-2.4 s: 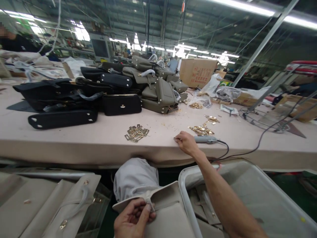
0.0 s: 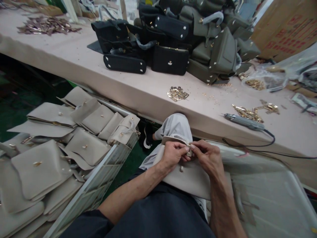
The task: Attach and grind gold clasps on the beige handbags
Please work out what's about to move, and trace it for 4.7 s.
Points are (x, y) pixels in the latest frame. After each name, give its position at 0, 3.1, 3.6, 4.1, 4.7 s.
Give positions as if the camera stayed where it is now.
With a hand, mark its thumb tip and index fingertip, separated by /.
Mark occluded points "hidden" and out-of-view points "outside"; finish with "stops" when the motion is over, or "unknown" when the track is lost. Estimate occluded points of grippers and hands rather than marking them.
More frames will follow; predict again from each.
beige handbag: (187, 173) hidden hidden hidden (185, 156)
gold clasp plate: (189, 153) hidden hidden (185, 124) (187, 124)

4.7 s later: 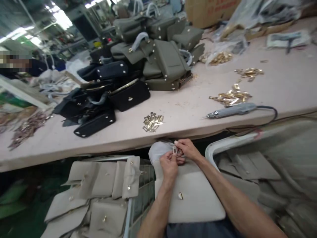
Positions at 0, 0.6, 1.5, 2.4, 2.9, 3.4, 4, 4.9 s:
beige handbag: (189, 193) (181, 195) (179, 188) (182, 193) stops
gold clasp plate: (175, 150) (168, 152) (166, 151) (168, 151) stops
gold clasp backing plate: hidden hidden (155, 125) (169, 149) stops
left hand: (177, 151)/(176, 152) (170, 151)/(172, 151) (168, 149)/(173, 154) (170, 152)/(173, 148) stops
right hand: (173, 143)/(176, 150) (168, 141)/(171, 146) (158, 125)/(157, 126) (167, 149)/(168, 145) (167, 148)/(168, 147) stops

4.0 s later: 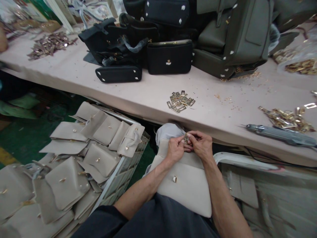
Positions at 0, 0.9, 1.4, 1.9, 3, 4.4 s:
beige handbag: (182, 179) (182, 179) (182, 179) (180, 180) (181, 171) (185, 170)
grey corded electric screwdriver: (280, 135) (280, 135) (280, 135) (280, 135) hidden (294, 123)

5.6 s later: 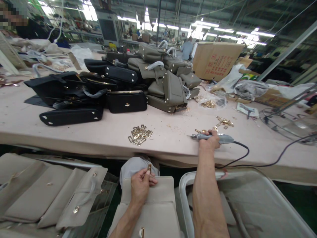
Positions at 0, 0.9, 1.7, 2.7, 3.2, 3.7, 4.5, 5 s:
beige handbag: (151, 213) (151, 215) (150, 216) (149, 232) (148, 231) (148, 231) (150, 221) (150, 219)
grey corded electric screwdriver: (213, 138) (213, 138) (213, 140) (171, 158) hidden hidden (214, 139) (211, 138)
right hand: (212, 129)/(214, 133) (211, 130)/(214, 135) (212, 130)/(215, 134) (160, 151)/(166, 152) unknown

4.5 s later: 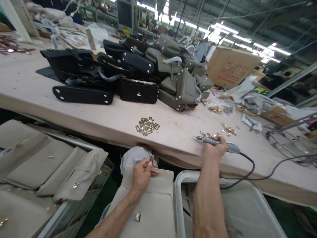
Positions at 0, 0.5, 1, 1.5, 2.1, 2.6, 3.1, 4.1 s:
beige handbag: (149, 206) (149, 205) (149, 205) (149, 206) (149, 207) (149, 205) (145, 217) (148, 218)
grey corded electric screwdriver: (218, 143) (214, 142) (214, 141) (214, 141) (214, 142) (216, 143) (197, 156) (176, 159)
right hand: (220, 137)/(222, 140) (218, 135)/(218, 138) (217, 135)/(218, 138) (217, 136)/(218, 138) (217, 135)/(217, 139) (218, 135)/(219, 139) (197, 148)/(198, 150) (168, 152)/(171, 153)

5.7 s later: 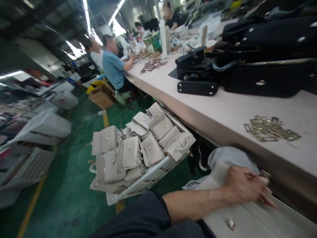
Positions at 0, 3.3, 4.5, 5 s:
beige handbag: (248, 215) (181, 139) (213, 160) (213, 160)
left hand: (268, 180)/(264, 190) (193, 142)/(189, 141) outside outside/(316, 236)

